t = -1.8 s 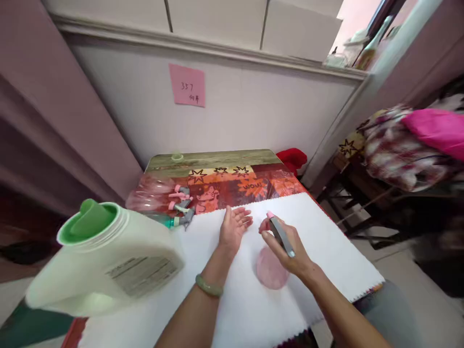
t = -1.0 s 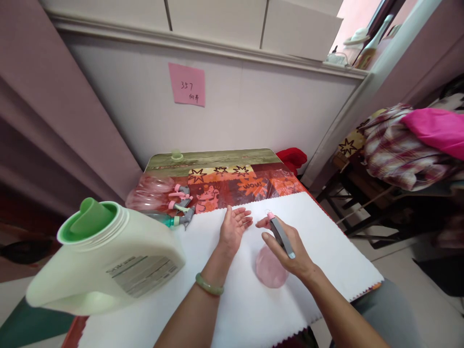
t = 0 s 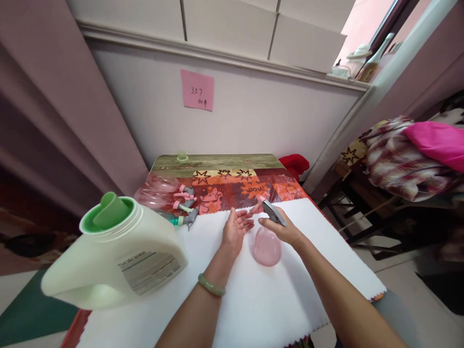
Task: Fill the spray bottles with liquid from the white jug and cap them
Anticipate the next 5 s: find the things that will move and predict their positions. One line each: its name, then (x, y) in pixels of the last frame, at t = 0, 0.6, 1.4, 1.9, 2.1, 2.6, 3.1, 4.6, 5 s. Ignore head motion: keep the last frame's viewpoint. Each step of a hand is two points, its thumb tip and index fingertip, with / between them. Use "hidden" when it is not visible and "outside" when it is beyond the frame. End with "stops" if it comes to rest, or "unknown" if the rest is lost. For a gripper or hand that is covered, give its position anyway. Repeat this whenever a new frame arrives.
pink spray bottle: (268, 244) (265, 227) (268, 234) (275, 228) (274, 227) (274, 226) (270, 225) (273, 229) (273, 230)
left hand: (233, 207)/(246, 212) (248, 209)/(259, 219) (254, 206)/(246, 195) (281, 240)/(272, 218) (284, 236)/(276, 215) (248, 207)/(254, 210) (240, 204)/(245, 214) stops
right hand: (259, 219)/(257, 216) (261, 206)/(254, 201) (267, 206)/(259, 201) (275, 200)/(264, 188) (284, 215)/(263, 196) (273, 212)/(266, 193) (268, 211)/(262, 199) (272, 215)/(264, 196) (272, 215)/(264, 195)

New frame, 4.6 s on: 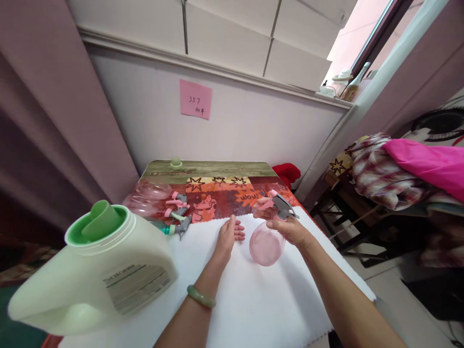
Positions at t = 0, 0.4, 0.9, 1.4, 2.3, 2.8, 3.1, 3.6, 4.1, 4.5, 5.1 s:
pink spray bottle: (269, 239) (269, 240) (269, 241) (275, 223) (277, 222) (289, 186) (285, 187) stops
green spray bottle body: (159, 227) (159, 227) (159, 227) (159, 227) (159, 227) (159, 227) (159, 227) (159, 227) (159, 227) (157, 227) (265, 205)
grey and pale green spray head: (184, 225) (184, 225) (184, 225) (184, 225) (184, 225) (184, 225) (184, 225) (184, 225) (184, 225) (223, 223) (294, 219)
left hand: (235, 213)/(240, 223) (235, 213)/(240, 223) (235, 213)/(240, 223) (235, 213)/(240, 223) (241, 216)/(241, 223) (241, 217)/(240, 222) (241, 218)/(240, 222) (244, 223)/(242, 225) unknown
right hand: (268, 224)/(260, 205) (267, 224)/(260, 204) (268, 225)/(261, 207) (273, 214)/(270, 199) (266, 230)/(281, 218) (281, 192)/(290, 184) (278, 193)/(287, 183) (275, 204)/(277, 202) (182, 228)/(181, 226) (168, 234)/(172, 227) (281, 219)/(284, 216)

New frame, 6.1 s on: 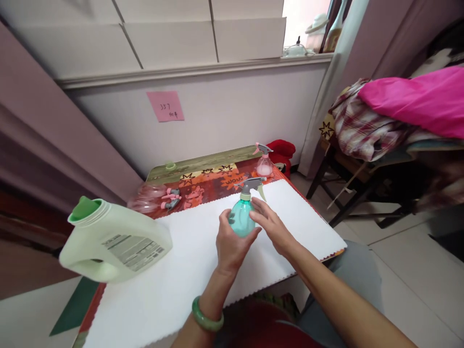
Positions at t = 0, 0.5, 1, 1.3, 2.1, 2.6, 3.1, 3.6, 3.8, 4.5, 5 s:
green spray bottle body: (242, 217) (266, 229) (258, 260) (257, 256) (249, 256) (209, 212) (221, 201) stops
grey and pale green spray head: (253, 187) (281, 199) (277, 205) (261, 209) (266, 192) (276, 193) (255, 207) stops
white jug with green spout: (116, 244) (116, 244) (116, 244) (116, 244) (116, 244) (116, 244) (116, 244) (116, 244) (116, 244) (129, 240) (145, 251)
left hand: (257, 227)/(232, 210) (274, 240)/(254, 214) (238, 232)/(281, 252) (242, 248)/(260, 244) (249, 262)/(244, 237) (217, 217)/(202, 205) (228, 207)/(214, 195) (184, 259)/(172, 241) unknown
right hand: (248, 213)/(248, 201) (264, 193)/(266, 207) (275, 220)/(269, 223) (256, 210)/(249, 226) (258, 201)/(258, 197) (274, 192)/(274, 194) (252, 208)/(257, 213) (259, 221)/(267, 212) (238, 219)/(242, 210) (181, 245)/(183, 238) (162, 230)/(175, 215)

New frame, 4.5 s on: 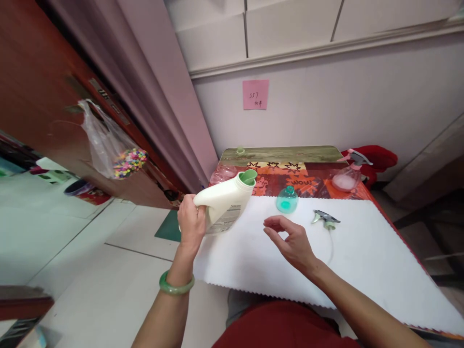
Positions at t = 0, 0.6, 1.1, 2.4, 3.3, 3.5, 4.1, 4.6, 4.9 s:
white jug with green spout: (220, 205) (234, 219) (227, 220) (228, 196) (231, 193) stops
left hand: (202, 202)/(198, 201) (219, 219)/(210, 203) (218, 242)/(206, 220) unknown
right hand: (266, 229)/(266, 224) (255, 212)/(259, 201) (259, 206)/(260, 197) (277, 187)/(272, 186) stops

